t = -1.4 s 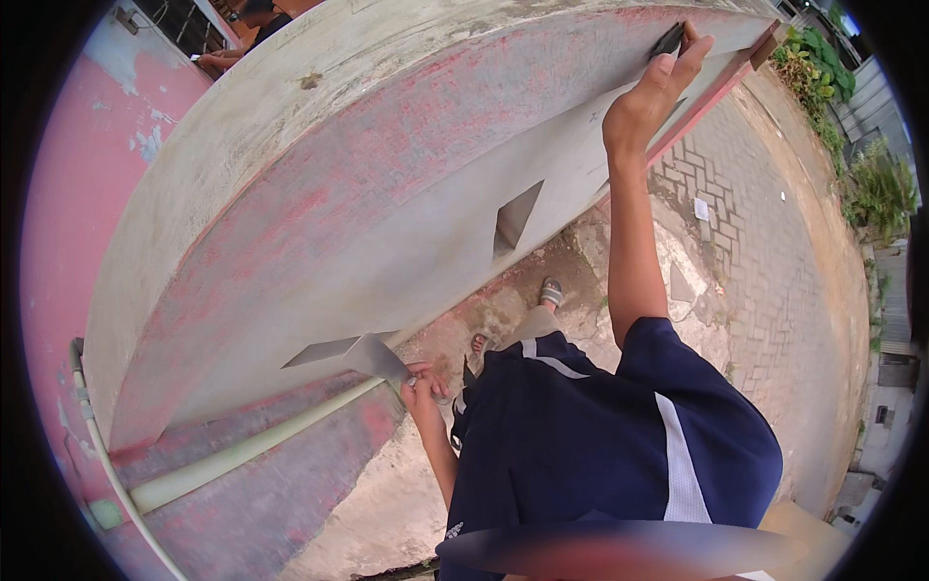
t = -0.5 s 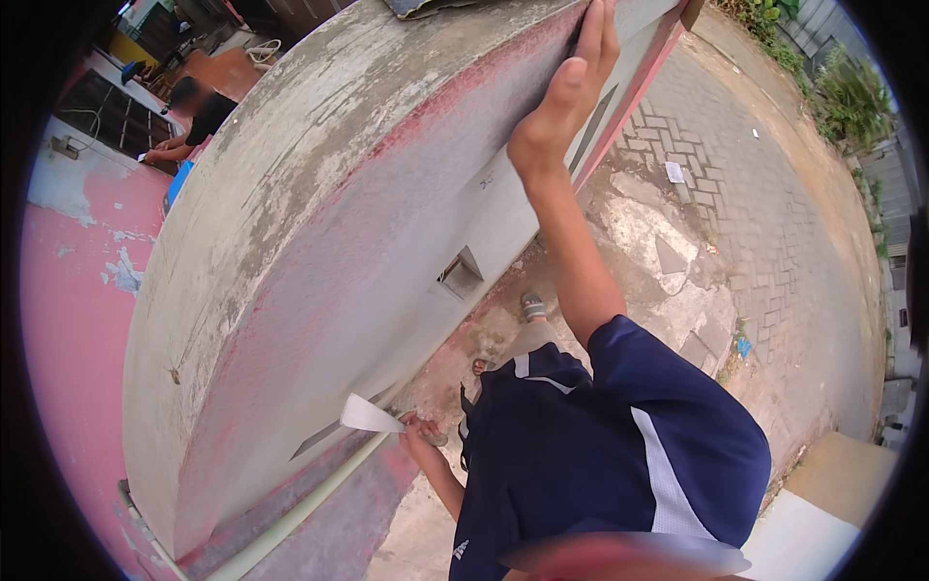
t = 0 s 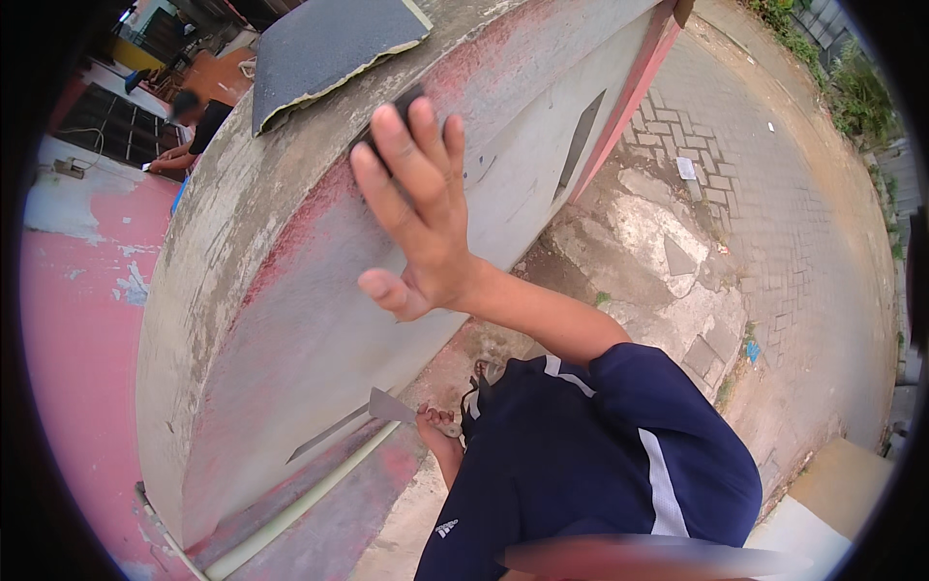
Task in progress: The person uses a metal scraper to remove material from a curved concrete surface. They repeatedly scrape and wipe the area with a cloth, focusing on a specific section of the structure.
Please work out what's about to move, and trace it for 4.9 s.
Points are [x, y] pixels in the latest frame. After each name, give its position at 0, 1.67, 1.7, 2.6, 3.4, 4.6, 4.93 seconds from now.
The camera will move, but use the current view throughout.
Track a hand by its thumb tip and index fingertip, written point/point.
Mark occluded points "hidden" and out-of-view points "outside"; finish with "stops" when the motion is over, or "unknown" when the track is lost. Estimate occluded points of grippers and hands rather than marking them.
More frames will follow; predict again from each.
metal scraper with wooden handle: [398, 411] [387, 499] [385, 502] [391, 501] [403, 519] [401, 511] [364, 539]
small folded dark sandpaper piece: [392, 123] [225, 421] [230, 418] [202, 481] [178, 520] [200, 523] [236, 540]
left hand: [426, 412]/[425, 404] [399, 490]/[397, 481] [399, 495]/[397, 486] [409, 504]/[406, 496] [416, 517]/[413, 510] [410, 509]/[412, 504] [376, 541]/[383, 537]
right hand: [398, 209]/[391, 63] [252, 437]/[211, 417] [249, 430]/[209, 404] [202, 477]/[169, 455] [199, 523]/[167, 511] [215, 514]/[204, 523] [242, 538]/[235, 540]

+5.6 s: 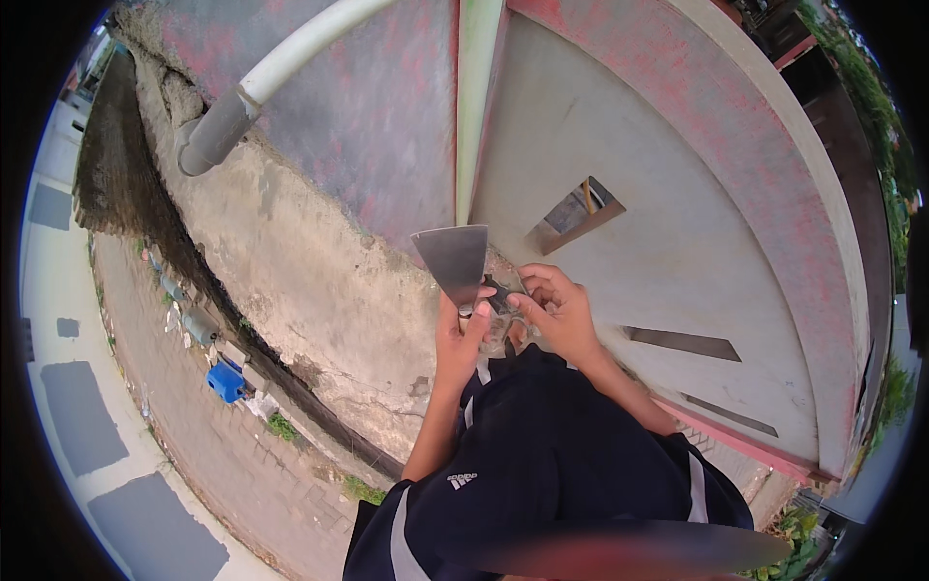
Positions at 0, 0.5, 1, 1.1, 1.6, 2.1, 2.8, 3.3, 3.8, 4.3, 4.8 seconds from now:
metal scraper with wooden handle: [460, 282] [445, 282] [533, 285] [540, 277] [604, 210] [594, 154] [591, 123] [594, 127] [570, 112] [557, 99] [556, 94]
small folded dark sandpaper piece: [499, 295] [493, 302] [549, 311] [554, 303] [578, 298] hidden hidden hidden hidden hidden hidden
left hand: [484, 304]/[485, 285] [499, 309]/[477, 281] [555, 326]/[546, 292] [569, 313]/[561, 290] [588, 303]/[576, 291] [545, 186]/[558, 143] [568, 110]/[562, 70] [574, 108]/[564, 71] [562, 100]/[546, 62] [548, 92]/[530, 52] [545, 88]/[525, 49]
right hand: [517, 298]/[524, 276] [515, 302]/[520, 269] [547, 302]/[545, 290] [558, 292]/[556, 286] [612, 214]/[616, 211] [601, 118]/[569, 138] [602, 84]/[579, 116] [599, 85]/[575, 117] [579, 68]/[560, 105] [557, 57]/[544, 91] [555, 52]/[548, 90]

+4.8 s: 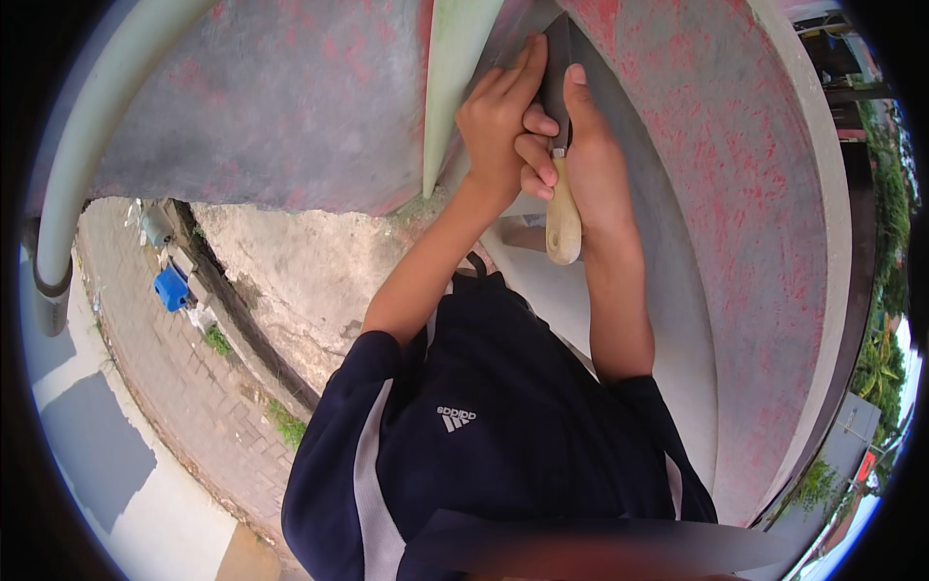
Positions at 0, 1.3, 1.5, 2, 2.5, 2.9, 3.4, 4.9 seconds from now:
metal scraper with wooden handle: [559, 123] [583, 238] [573, 210] [524, 123] [467, 185] [456, 175] [530, 145] [527, 98]
small folded dark sandpaper piece: hidden [504, 202] [445, 202] [454, 199] [371, 243] [366, 244] [445, 208] [441, 159]
left hand: [549, 105]/[542, 44] [515, 194]/[548, 147] [485, 176]/[498, 147] [497, 200]/[497, 173] [411, 243]/[416, 199] [413, 243]/[411, 199] [497, 218]/[498, 172] [485, 149]/[490, 115]
right hand: [579, 69]/[547, 119] [574, 205]/[556, 194] [571, 181]/[547, 170] [545, 74]/[493, 69] [527, 115]/[521, 106] [559, 143]/[527, 139] [564, 96]/[535, 93] [549, 44]/[558, 49]

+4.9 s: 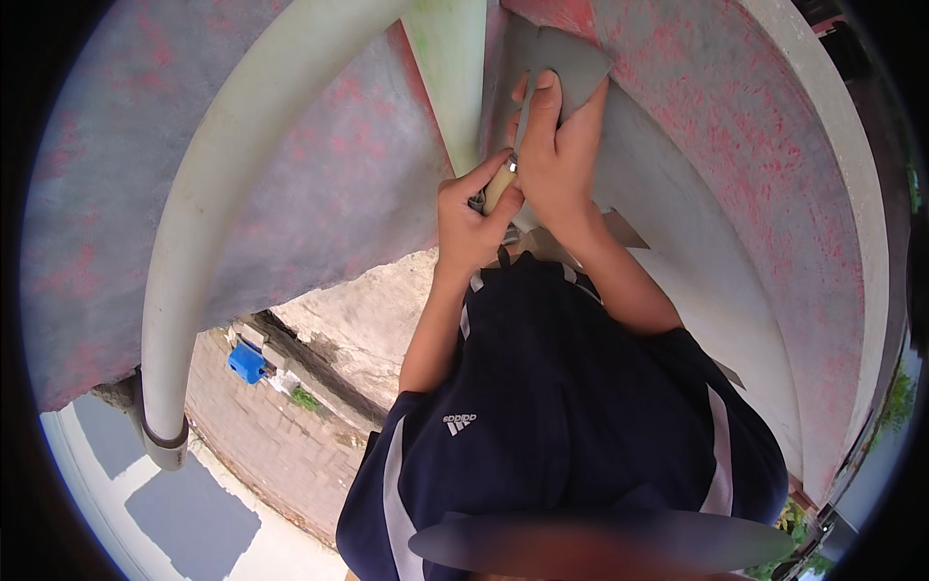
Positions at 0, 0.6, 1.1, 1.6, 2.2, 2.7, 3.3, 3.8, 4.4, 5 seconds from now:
metal scraper with wooden handle: [537, 123] [533, 111] [551, 120] [544, 132] [535, 138] [539, 143] [537, 133] [567, 105] [551, 134] [545, 128]
small folded dark sandpaper piece: [478, 202] [472, 193] [487, 205] [468, 211] [461, 210] [465, 210] [468, 199] [473, 194] [479, 216] [474, 209]
left hand: [514, 181]/[508, 146] [512, 178]/[506, 143] [526, 187]/[521, 151] [509, 193]/[502, 154] [499, 199]/[491, 160] [505, 199]/[495, 159] [507, 191]/[498, 150] [525, 180]/[508, 132] [524, 206]/[514, 165] [518, 193]/[506, 151]
right hand: [539, 70]/[547, 66] [536, 66]/[546, 66] [555, 68]/[562, 57] [557, 81]/[564, 59] [546, 88]/[545, 84] [558, 100]/[548, 97] [556, 84]/[551, 83] [584, 43]/[587, 39] [562, 95]/[560, 93] [558, 75]/[557, 70]

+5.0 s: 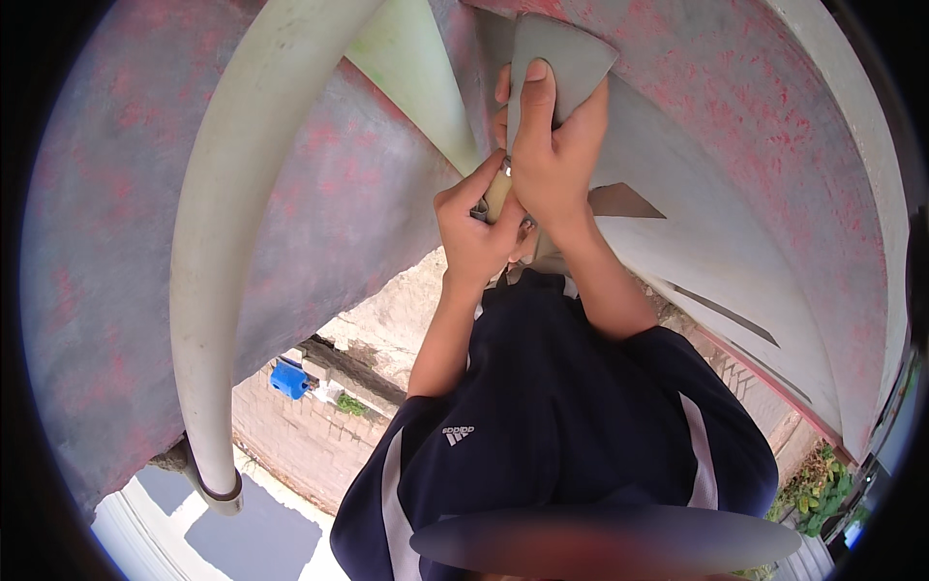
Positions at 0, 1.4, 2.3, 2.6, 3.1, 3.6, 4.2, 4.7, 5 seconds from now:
metal scraper with wooden handle: [534, 119] [562, 112] [543, 114] [553, 119] [547, 102] [556, 107] [565, 120] [564, 127] [556, 122]
left hand: [520, 188]/[501, 146] [540, 191]/[522, 143] [526, 202]/[520, 156] [528, 203]/[521, 152] [531, 192]/[520, 148] [535, 184]/[522, 148] [539, 190]/[521, 154] [538, 192]/[522, 153] [531, 190]/[518, 145]
right hand: [535, 64]/[534, 58] [565, 59]/[569, 47] [539, 69]/[556, 54] [558, 69]/[562, 66] [547, 56]/[556, 53] [551, 70]/[547, 99] [563, 66]/[547, 111] [565, 69]/[547, 112] [553, 59]/[535, 100]

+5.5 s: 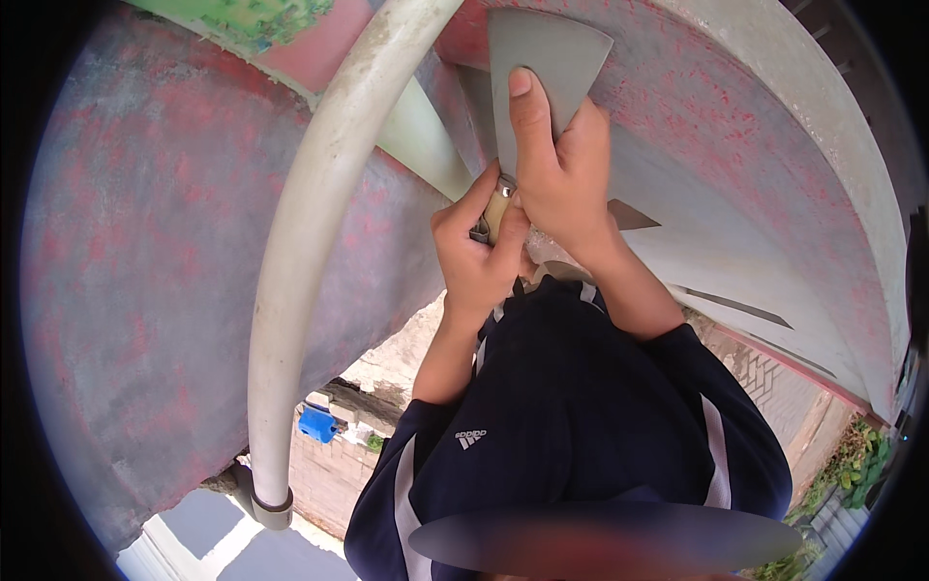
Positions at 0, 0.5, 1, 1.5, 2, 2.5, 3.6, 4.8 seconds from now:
metal scraper with wooden handle: [528, 128] [527, 137] [527, 126] [530, 138] [565, 150] [562, 146] [557, 153] [564, 164]
small folded dark sandpaper piece: [480, 231] [471, 234] [476, 230] [472, 241] [498, 259] [494, 254] [490, 262] [503, 248]
left hand: [528, 202]/[512, 166] [511, 214]/[505, 174] [518, 204]/[507, 162] [516, 213]/[505, 171] [544, 220]/[523, 176] [547, 221]/[527, 183] [547, 228]/[525, 190] [552, 210]/[530, 176]
right hand: [524, 90]/[518, 122] [513, 94]/[514, 133] [512, 91]/[516, 110] [518, 99]/[517, 125] [552, 93]/[540, 135] [565, 94]/[546, 136] [569, 109]/[548, 148] [574, 95]/[546, 121]

